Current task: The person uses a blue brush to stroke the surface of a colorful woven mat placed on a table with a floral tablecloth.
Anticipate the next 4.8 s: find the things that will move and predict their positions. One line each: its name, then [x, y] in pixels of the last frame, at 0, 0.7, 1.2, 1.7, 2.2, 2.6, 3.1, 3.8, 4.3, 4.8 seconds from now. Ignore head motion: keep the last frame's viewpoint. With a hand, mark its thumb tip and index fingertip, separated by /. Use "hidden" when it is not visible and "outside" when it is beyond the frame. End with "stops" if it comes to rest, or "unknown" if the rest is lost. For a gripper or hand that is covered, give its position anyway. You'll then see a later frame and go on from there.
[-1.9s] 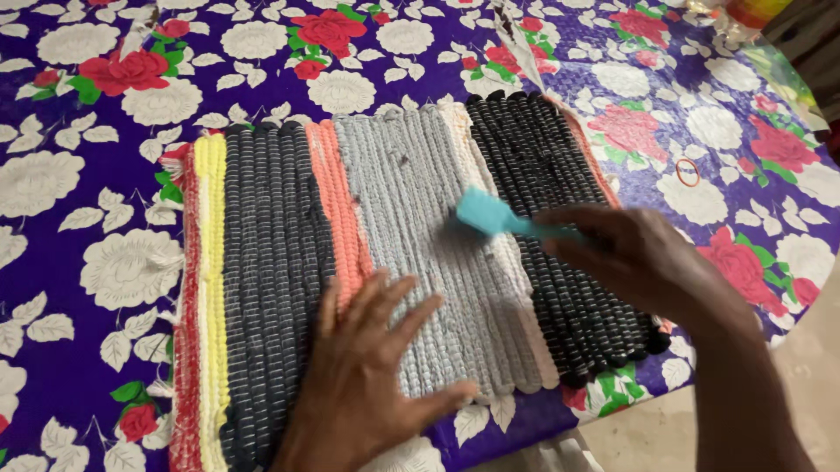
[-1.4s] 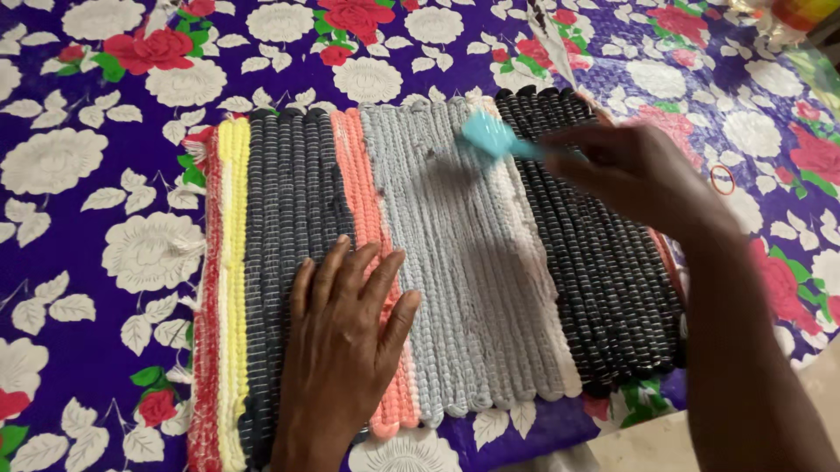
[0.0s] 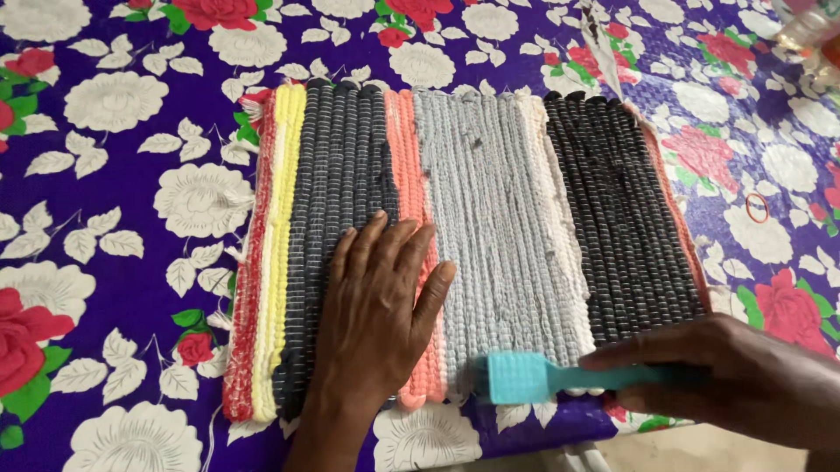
blue plastic brush: [551, 378] [414, 218] [414, 143] [456, 350] [461, 153] [531, 319] [515, 135] [542, 119] [600, 336] [550, 131]
left hand: [449, 270]/[423, 225] [372, 283]/[376, 216] [371, 316]/[383, 229] [362, 338]/[391, 245] [413, 261]/[408, 211] [451, 279]/[425, 231] [450, 274]/[429, 232] [447, 270]/[428, 230] [450, 269]/[427, 225] [481, 272]/[447, 222]
right hand: [618, 377]/[579, 345] [477, 245]/[454, 225] [461, 170]/[449, 157] [526, 362]/[486, 338] [501, 181]/[488, 166] [606, 329]/[568, 309] [556, 162]/[542, 153] [590, 136]/[569, 125] [666, 344]/[629, 321] [578, 152]/[576, 135]

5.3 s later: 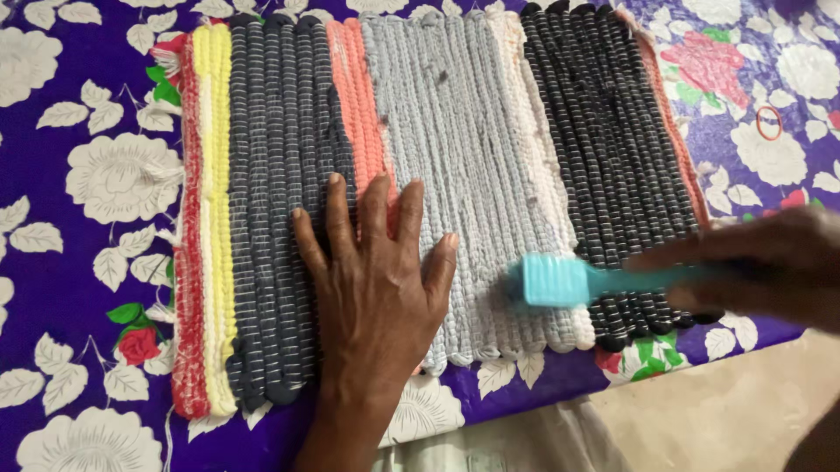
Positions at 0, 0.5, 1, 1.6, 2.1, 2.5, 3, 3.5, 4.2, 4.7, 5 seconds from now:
blue plastic brush: [588, 281] [530, 94] [575, 93] [587, 186] [587, 119] [586, 152] [628, 211] [552, 60] [598, 71] [636, 282] [640, 145]
right hand: [674, 294]/[642, 263] [579, 124]/[569, 96] [646, 136]/[623, 113] [642, 227]/[628, 207] [665, 164]/[637, 141] [639, 193]/[632, 171] [719, 248]/[701, 221] [584, 84]/[579, 70] [653, 105]/[643, 86] [714, 318]/[694, 284] [718, 183]/[703, 165]

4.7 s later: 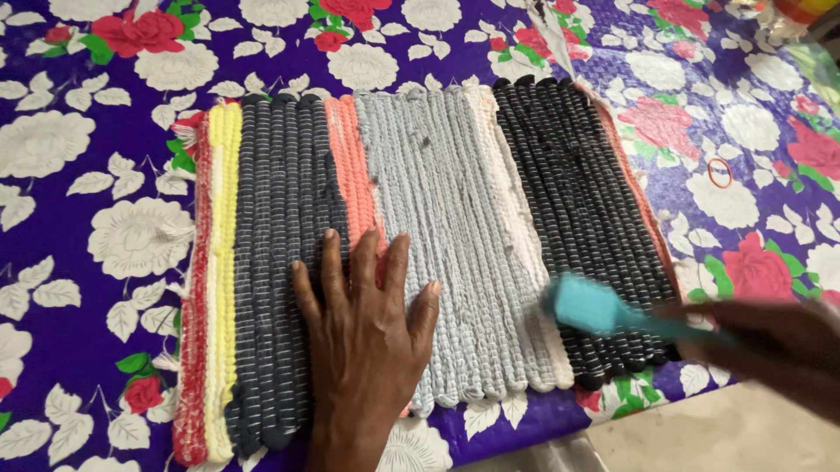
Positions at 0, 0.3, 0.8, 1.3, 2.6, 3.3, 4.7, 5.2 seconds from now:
blue plastic brush: [617, 315] [608, 189] [594, 216] [576, 153] [556, 372] [486, 258] [366, 114] [425, 385]
left hand: [433, 287]/[396, 237] [437, 287]/[401, 236] [434, 286]/[398, 237] [439, 286]/[400, 237] [436, 289]/[401, 243] [401, 299]/[380, 246] [329, 334]/[328, 253] [273, 464]/[332, 318]
right hand: [691, 346]/[670, 315] [678, 221]/[664, 206] [643, 247]/[636, 221] [633, 185]/[620, 169] [628, 383]/[584, 352] [551, 278]/[544, 269] [403, 136]/[397, 122] [498, 372]/[457, 371]

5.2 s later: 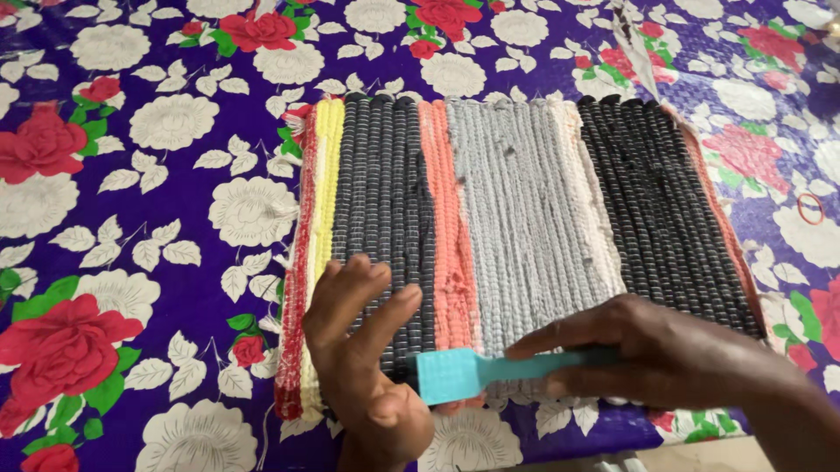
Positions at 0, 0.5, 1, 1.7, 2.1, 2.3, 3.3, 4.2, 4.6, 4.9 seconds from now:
blue plastic brush: [483, 371] [486, 241] [522, 134] [585, 346] [538, 109] [544, 174] [609, 270] [656, 363] [640, 169] [612, 151]
left hand: [369, 410]/[413, 294] [406, 320]/[413, 234] [454, 302]/[447, 239] [475, 284]/[460, 231] [516, 291]/[487, 239] [515, 289]/[488, 239] [517, 294]/[495, 241] [532, 284]/[506, 226] [546, 293]/[524, 235] [559, 287]/[534, 226]
right hand: [558, 366]/[513, 362] [551, 270]/[531, 247] [567, 162]/[553, 146] [655, 349]/[617, 324] [567, 139]/[558, 128] [592, 199]/[575, 187] [673, 307]/[660, 287] [727, 412]/[710, 373] [701, 211]/[683, 195] [636, 184]/[633, 162]

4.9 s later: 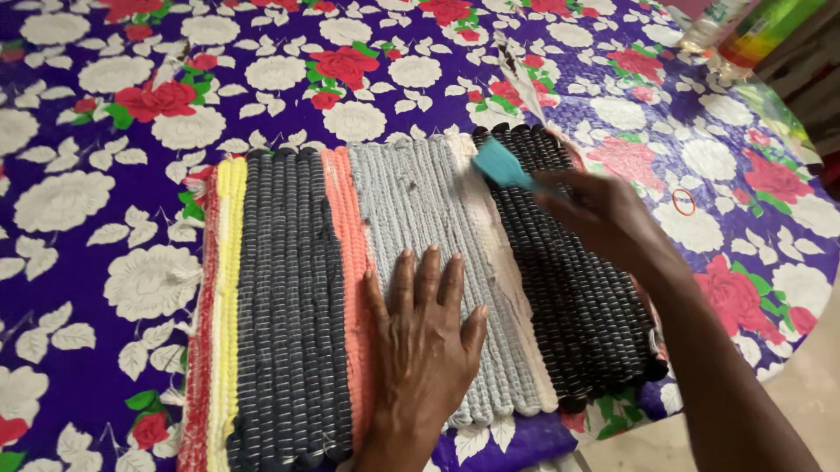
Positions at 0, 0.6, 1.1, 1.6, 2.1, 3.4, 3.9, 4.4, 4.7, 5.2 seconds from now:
blue plastic brush: [520, 176] [570, 175] [624, 328] [583, 144] [685, 370] [553, 284] [483, 224] [483, 191] [429, 152] [514, 347]
left hand: [484, 307]/[457, 252] [490, 310]/[463, 253] [503, 307]/[469, 245] [535, 301]/[502, 246] [528, 298]/[495, 245] [446, 303]/[417, 261] [438, 297]/[418, 272] [443, 299]/[421, 270] [442, 306]/[422, 279] [393, 285]/[383, 245]
right hand: [543, 203]/[540, 183] [614, 204]/[605, 190] [682, 366]/[663, 336] [605, 164]/[610, 150] [714, 384]/[700, 365] [616, 314]/[595, 284] [527, 250]/[518, 237] [532, 210]/[514, 196] [452, 168]/[447, 157] [576, 348]/[544, 332]

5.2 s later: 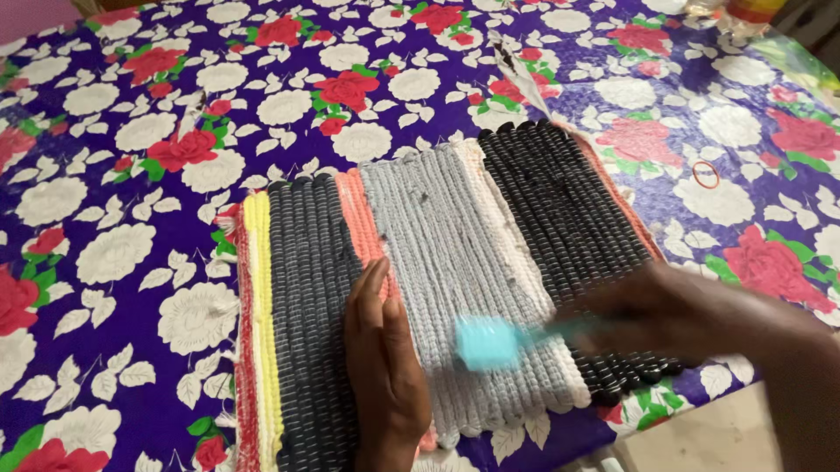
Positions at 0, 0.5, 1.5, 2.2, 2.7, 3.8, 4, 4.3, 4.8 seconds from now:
blue plastic brush: [518, 340] [403, 239] [380, 321] [406, 172] [509, 309] [432, 305] [485, 388] [391, 203] [442, 358]
left hand: [384, 298]/[380, 261] [373, 322]/[357, 267] [300, 351]/[296, 284] [389, 306]/[373, 256] [441, 340]/[413, 303] [322, 272]/[347, 227] [312, 273]/[348, 230] [282, 298]/[311, 247] [294, 306]/[323, 251]
right hand: [578, 333]/[548, 321] [443, 257]/[428, 240] [441, 332]/[412, 320] [435, 192]/[427, 178] [564, 311]/[538, 296] [494, 316]/[471, 303] [539, 353]/[505, 337] [434, 221]/[420, 207] [505, 336]/[477, 321]

